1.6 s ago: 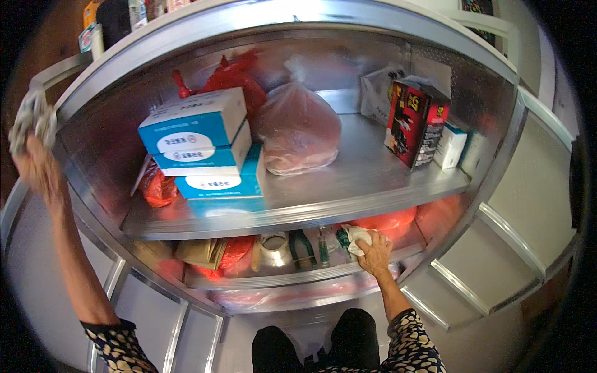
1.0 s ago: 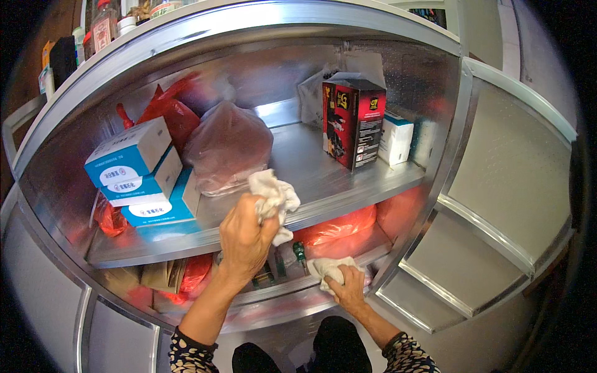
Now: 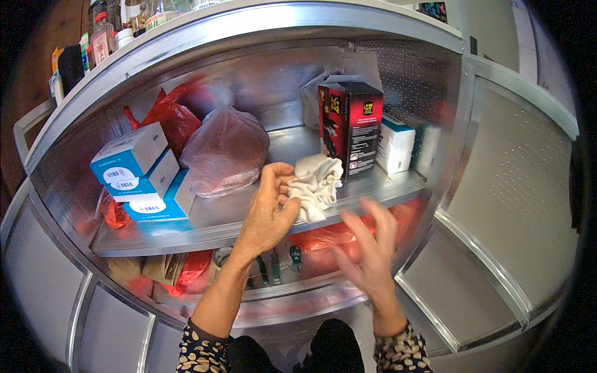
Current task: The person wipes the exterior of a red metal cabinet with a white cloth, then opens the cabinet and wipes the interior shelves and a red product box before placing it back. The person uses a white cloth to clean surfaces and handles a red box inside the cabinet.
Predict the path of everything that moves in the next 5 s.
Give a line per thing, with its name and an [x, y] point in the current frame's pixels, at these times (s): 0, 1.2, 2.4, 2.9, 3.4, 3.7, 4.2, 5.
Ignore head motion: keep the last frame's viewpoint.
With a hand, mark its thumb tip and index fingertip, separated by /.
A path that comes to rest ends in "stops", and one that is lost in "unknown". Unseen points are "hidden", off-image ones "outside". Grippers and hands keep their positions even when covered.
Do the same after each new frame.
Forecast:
white cleaning cloth: [315, 186] [363, 178] [289, 160] [203, 263] [103, 313] [131, 344] [156, 339] [152, 359]
red and black G7 coffee box: [350, 129] [339, 130] [251, 170] [186, 259] [130, 313] [124, 320] [132, 343] [148, 342]
left hand: [300, 198]/[296, 169] [338, 138]/[314, 111] [206, 180]/[252, 153] [181, 275]/[202, 238] [130, 336]/[131, 302] [132, 352]/[136, 321] [132, 364]/[136, 335] [149, 359]/[157, 337]
right hand: [339, 248]/[348, 220] [357, 189]/[369, 176] [273, 192]/[284, 163] [204, 297]/[199, 281] [121, 332]/[105, 322] [149, 359]/[136, 353] [164, 352]/[150, 337] [169, 367]/[143, 363]

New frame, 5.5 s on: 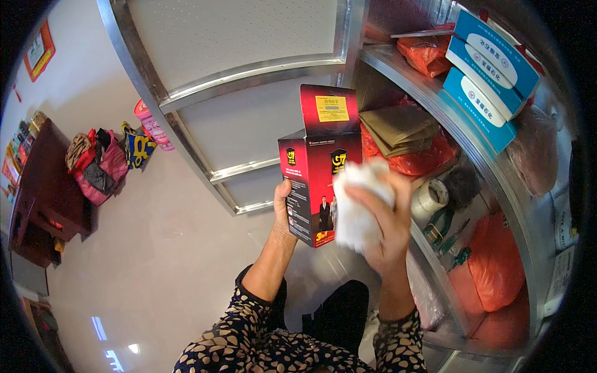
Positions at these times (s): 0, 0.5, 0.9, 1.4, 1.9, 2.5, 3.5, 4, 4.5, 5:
white cleaning cloth: [361, 205] [316, 228] [370, 184] [366, 197] [383, 202] [374, 207] [347, 169] [331, 214] [323, 226] [358, 175]
red and black G7 coffee box: [322, 177] [319, 170] [331, 189] [339, 192] [346, 207] [339, 207] [326, 204] [317, 194] [312, 192] [318, 213]
left hand: [288, 180]/[318, 165] [267, 189]/[325, 182] [296, 196]/[325, 179] [338, 214]/[313, 166] [345, 225]/[311, 163] [334, 218]/[327, 174] [308, 187]/[300, 161] [290, 179]/[284, 158] [281, 175]/[282, 158] [286, 176]/[314, 168]
right hand: [344, 224]/[347, 192] [304, 256]/[297, 230] [365, 204]/[377, 167] [359, 211]/[378, 176] [370, 220]/[379, 175] [376, 218]/[370, 185] [341, 185]/[338, 161] [329, 224]/[323, 205] [322, 243]/[311, 229] [360, 193]/[360, 156]

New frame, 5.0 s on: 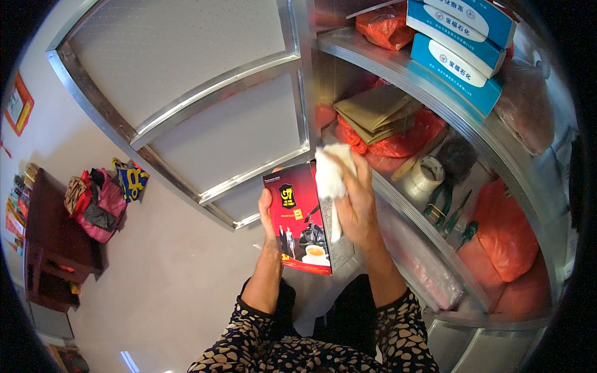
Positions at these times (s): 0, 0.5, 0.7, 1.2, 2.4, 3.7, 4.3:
white cleaning cloth: [333, 173] [316, 239] [324, 193] [325, 230] [323, 172] [346, 212] [347, 225]
red and black G7 coffee box: [303, 217] [293, 205] [302, 224] [294, 199] [311, 203] [294, 189] [290, 187]
left hand: [263, 187]/[291, 173] [254, 183]/[283, 170] [271, 186]/[298, 174] [256, 178]/[282, 168] [285, 188]/[274, 173] [252, 189]/[258, 176] [242, 189]/[253, 177]
right hand: [339, 190]/[330, 152] [321, 259]/[302, 239] [325, 213]/[313, 181] [329, 247]/[321, 220] [323, 186]/[320, 161] [339, 229]/[351, 203] [346, 238]/[345, 217]

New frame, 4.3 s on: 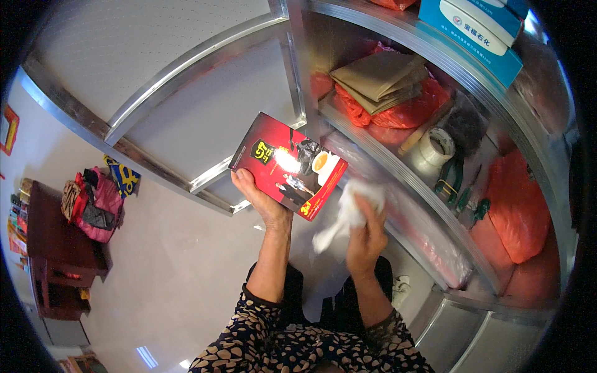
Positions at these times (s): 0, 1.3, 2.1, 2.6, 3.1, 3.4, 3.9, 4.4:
white cleaning cloth: [355, 207] [335, 221] [365, 167] [365, 164] [352, 197] [375, 180] [398, 196] [365, 175]
red and black G7 coffee box: [289, 166] [302, 164] [320, 197] [325, 204] [313, 199] [323, 197] [334, 194] [340, 190]
left hand: [235, 172]/[247, 158] [258, 164]/[249, 149] [280, 168]/[296, 149] [284, 172]/[302, 154] [267, 172]/[288, 154] [270, 176]/[292, 149] [289, 194]/[308, 159] [316, 211]/[320, 172]
right hand: [355, 221]/[353, 198] [341, 236]/[330, 221] [369, 194]/[365, 161] [360, 193]/[364, 157] [359, 219]/[349, 192] [347, 219]/[365, 181] [402, 199]/[401, 188] [372, 185]/[368, 170]

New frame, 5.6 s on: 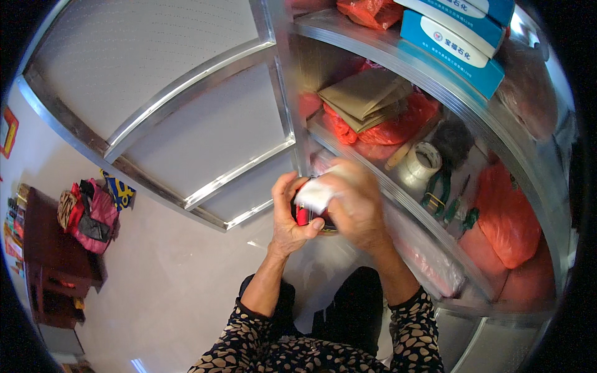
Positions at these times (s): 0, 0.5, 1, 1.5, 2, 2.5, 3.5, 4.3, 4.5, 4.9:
white cleaning cloth: [317, 195] [341, 199] [360, 198] [341, 211] [350, 219] [333, 233] [324, 169] [299, 175] [307, 210] [309, 201]
red and black G7 coffee box: [315, 209] [323, 207] [312, 201] [299, 198] [307, 191] [300, 203] [298, 223] [288, 233] [287, 222] [286, 226]
left hand: [325, 223]/[290, 172] [318, 225]/[290, 181] [276, 205]/[272, 174] [249, 200]/[260, 173] [255, 185]/[249, 172] [302, 201]/[269, 166] [278, 213]/[283, 173] [264, 208]/[283, 170] [259, 209]/[281, 180] [246, 212]/[277, 180]
right hand: [333, 197]/[326, 178] [351, 198]/[345, 183] [369, 204]/[366, 180] [348, 212]/[346, 191] [351, 219]/[358, 201] [338, 237]/[336, 223] [318, 196]/[314, 167] [298, 201]/[284, 174] [298, 241]/[285, 220] [303, 222]/[291, 201]

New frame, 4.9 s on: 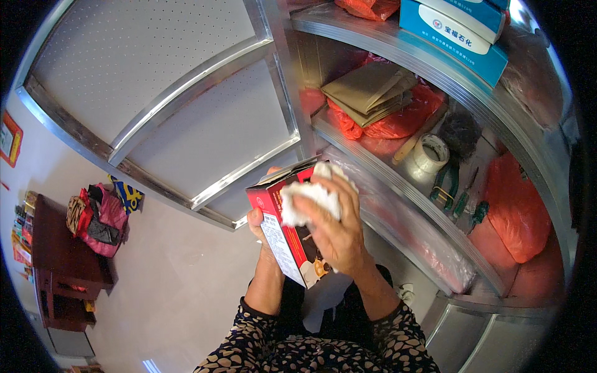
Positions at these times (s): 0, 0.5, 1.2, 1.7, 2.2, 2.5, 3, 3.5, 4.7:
white cleaning cloth: [314, 198] [328, 201] [324, 170] [289, 248] [351, 215] [335, 241] [305, 222] [328, 195] [356, 253]
red and black G7 coffee box: [292, 224] [291, 212] [300, 224] [293, 200] [295, 207] [300, 208] [311, 206] [323, 214] [291, 200]
left hand: [251, 210]/[283, 177] [257, 202]/[283, 173] [275, 202]/[301, 173] [251, 194]/[286, 169] [255, 190]/[289, 164] [270, 189]/[292, 170] [293, 181]/[289, 162] [308, 187]/[302, 166] [262, 191]/[263, 164]
right hand: [309, 219]/[296, 198] [317, 234]/[326, 195] [321, 187]/[320, 156] [297, 263]/[284, 248] [345, 230]/[346, 210] [334, 253]/[328, 235] [314, 239]/[306, 225] [329, 205]/[320, 190] [356, 259]/[345, 252]

